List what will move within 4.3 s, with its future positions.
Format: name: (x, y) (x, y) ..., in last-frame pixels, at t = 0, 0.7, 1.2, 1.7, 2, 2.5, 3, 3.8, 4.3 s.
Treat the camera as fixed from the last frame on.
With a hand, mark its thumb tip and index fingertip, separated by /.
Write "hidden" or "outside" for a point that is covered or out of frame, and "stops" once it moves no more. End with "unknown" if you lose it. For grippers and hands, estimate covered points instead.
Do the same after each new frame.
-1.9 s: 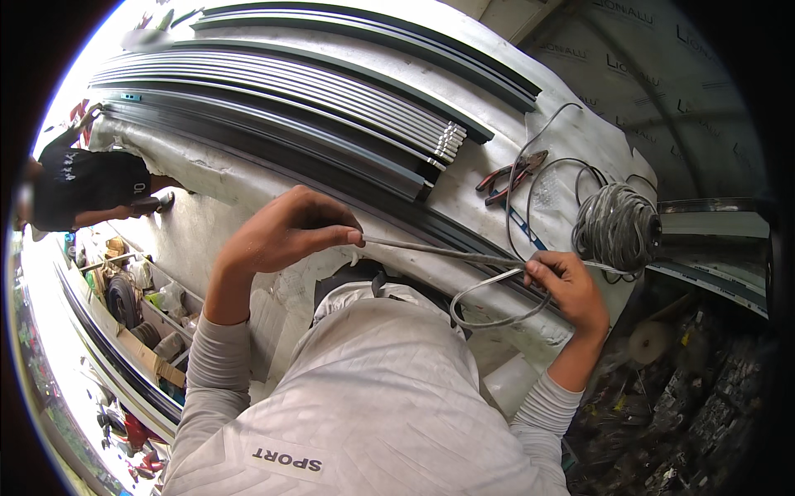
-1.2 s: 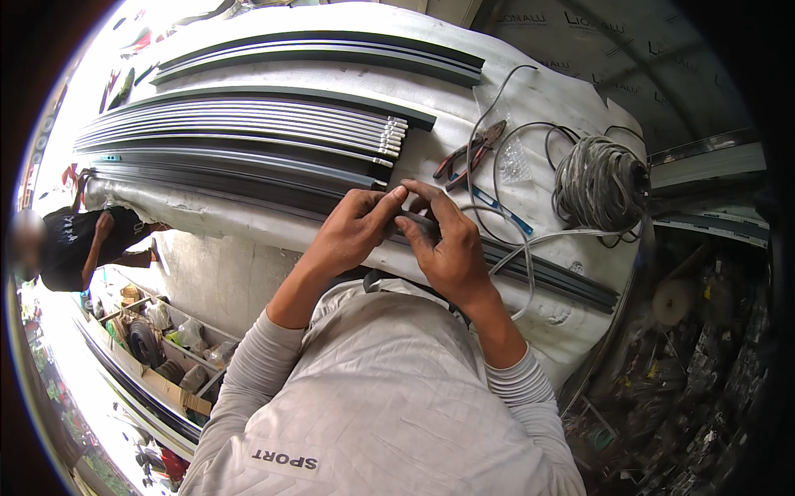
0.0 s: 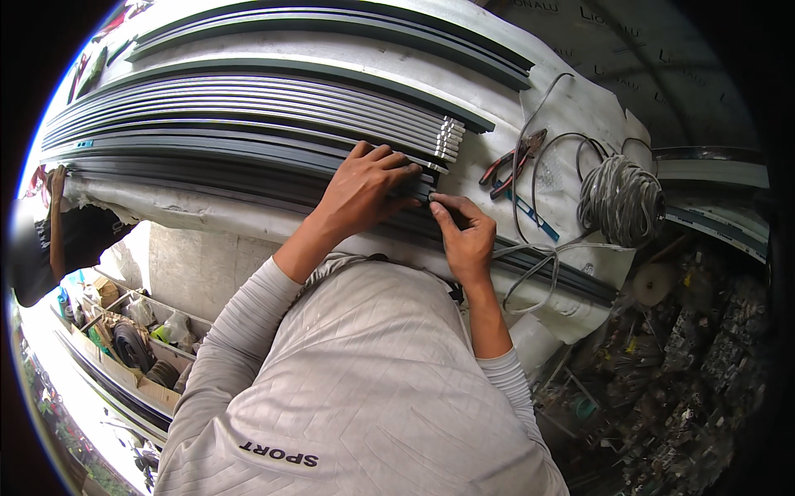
grey weatherstrip length: (447, 208) (447, 206) (443, 207) (441, 219) (435, 214) (455, 220) (419, 216) (436, 216) (464, 225)
left hand: (411, 200)/(416, 168) (413, 201)/(417, 168) (411, 205)/(420, 172) (410, 215)/(420, 203) (384, 207)/(396, 194) (177, 165)/(173, 158) (331, 197)/(339, 177) (187, 161)/(184, 156) (199, 154)/(202, 164)
right hand: (434, 205)/(435, 198) (437, 202)/(437, 193) (427, 206)/(435, 190) (422, 214)/(437, 203) (431, 219)/(439, 203) (457, 228)/(468, 218) (456, 230)/(469, 222) (461, 226)/(477, 218) (487, 226)/(501, 222)

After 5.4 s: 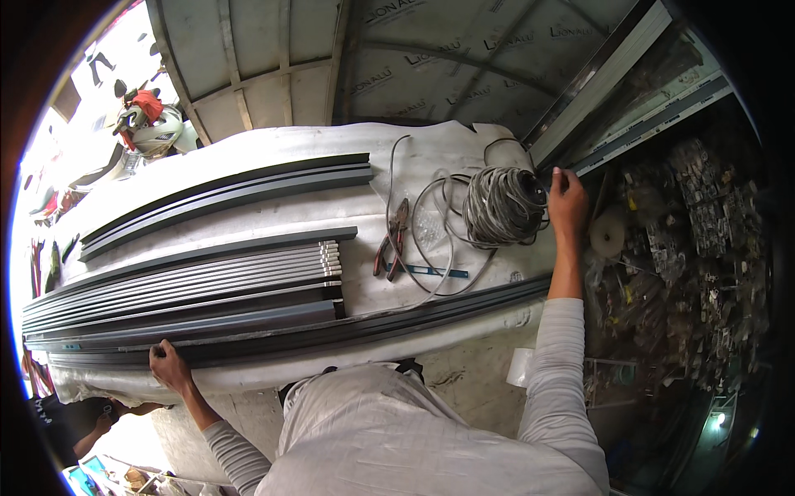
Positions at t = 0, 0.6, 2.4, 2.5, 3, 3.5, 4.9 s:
grey weatherstrip length: (397, 309) (363, 318) (430, 300) (433, 288) (454, 292) (459, 314) (354, 320)
left hand: (161, 340)/(162, 346) (116, 341)/(118, 350) (133, 340)/(133, 346) (132, 339)/(133, 345) (128, 342)/(130, 348) (108, 340)/(108, 350) (113, 342)/(116, 347)
right hand: (556, 169)/(559, 172) (413, 265)/(408, 253) (652, 228)/(654, 232) (651, 177)/(646, 178) (735, 159)/(719, 149) (634, 311)/(642, 301) (442, 301)/(454, 304)

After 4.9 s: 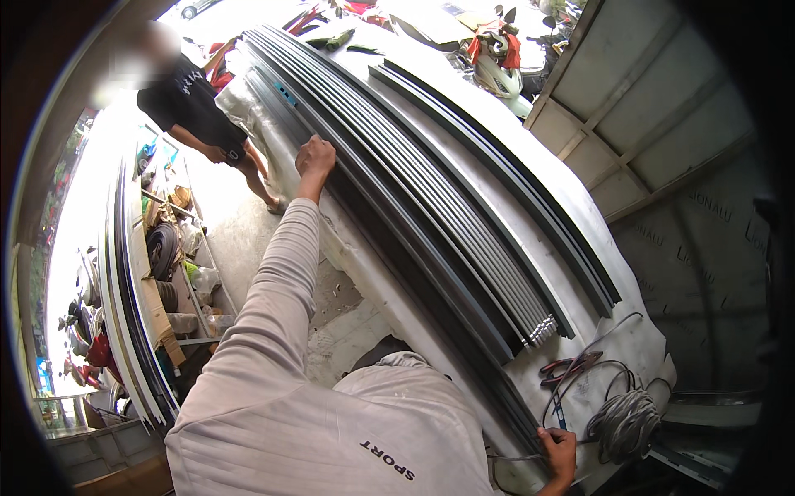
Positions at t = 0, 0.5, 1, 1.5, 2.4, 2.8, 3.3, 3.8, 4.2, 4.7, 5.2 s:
grey weatherstrip length: (503, 378) (512, 388) (516, 393) (514, 393) (500, 373) (503, 375) (504, 380) (507, 387) (502, 379) (496, 379) (506, 398)
left hand: (327, 141)/(322, 146) (372, 201)/(363, 205) (332, 151)/(326, 154) (361, 189)/(354, 193) (372, 197)/(364, 205) (362, 183)/(357, 190) (355, 178)/(348, 184) (344, 161)/(339, 165) (333, 150)/(322, 156) (333, 155)/(325, 158) (434, 155)/(419, 157)
right hand: (538, 430)/(538, 439) (537, 435)/(538, 443) (537, 435)/(537, 441) (534, 431)/(538, 434) (527, 416)/(526, 425) (528, 414)/(523, 425) (524, 412)/(519, 422) (523, 413)/(519, 424) (515, 411)/(514, 420) (509, 401)/(507, 405) (503, 409)/(505, 410)

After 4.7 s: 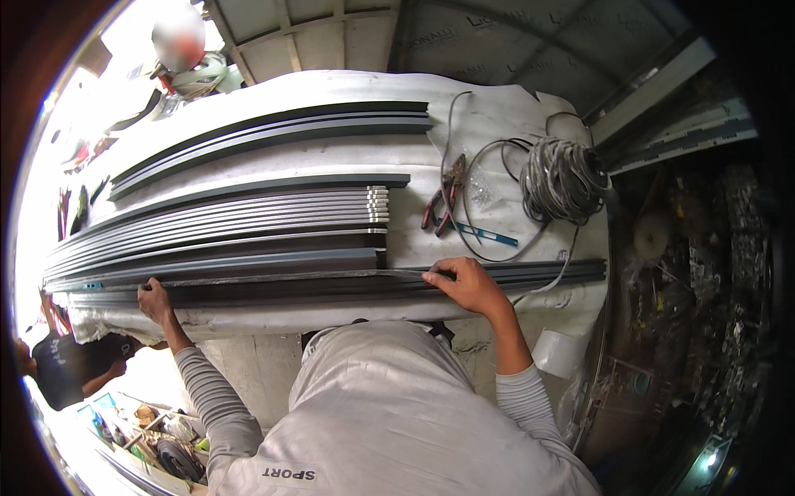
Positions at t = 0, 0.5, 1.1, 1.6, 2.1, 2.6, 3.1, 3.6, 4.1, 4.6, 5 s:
grey weatherstrip length: (404, 270) (421, 277) (479, 305) stops
green-handled scissors: hidden hidden hidden hidden hidden outside outside outside outside outside (381, 423)
left hand: (149, 279)/(150, 285) (170, 207)/(169, 220) (448, 202)/(439, 206) (507, 350)/(502, 346) (443, 428)/(430, 430) outside outside outside outside outside (424, 447)/(409, 440)
right hand: (423, 278)/(433, 278) (432, 286)/(439, 282) (485, 356)/(491, 353) (475, 398)/(478, 404) (501, 351)/(504, 354) (428, 390)/(432, 384) (442, 421)/(446, 415) (465, 424)/(468, 419) (528, 421)/(529, 418) (524, 415)/(523, 415) (499, 370)/(504, 368)

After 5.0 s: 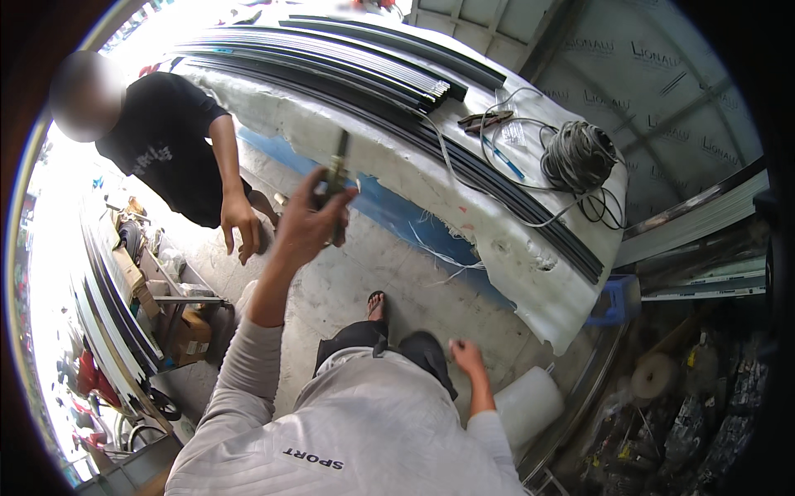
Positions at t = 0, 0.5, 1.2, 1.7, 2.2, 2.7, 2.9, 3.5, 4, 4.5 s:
grey weatherstrip length: (453, 176) (440, 132) (426, 128) (426, 128) (428, 128) (512, 144) (548, 159) (563, 132) (621, 165) hidden
coil of grey weatherstrip: (579, 156) (579, 156) (579, 156) (579, 156) (579, 156) (579, 156) (579, 156) (579, 156) (572, 205) (567, 174)
green-handled scissors: (335, 171) (395, 148) (400, 133) (405, 135) (401, 139) (444, 115) (463, 110) stops
left hand: (349, 192)/(343, 186) (400, 160)/(403, 162) (396, 150)/(395, 128) (391, 159)/(396, 136) (394, 160)/(396, 141) (436, 128)/(434, 116) (458, 125)/(453, 122) (517, 157)/(513, 147) (478, 141)/(475, 135) (483, 156)/(480, 154)
right hand: (448, 340)/(454, 348) (438, 140)/(439, 139) (416, 127)/(418, 129) (417, 128)/(419, 129) (421, 127)/(423, 130) (499, 136)/(505, 138) (535, 151)/(541, 155) (573, 110)/(558, 123) (633, 160)/(627, 162) (590, 167)/(596, 166)

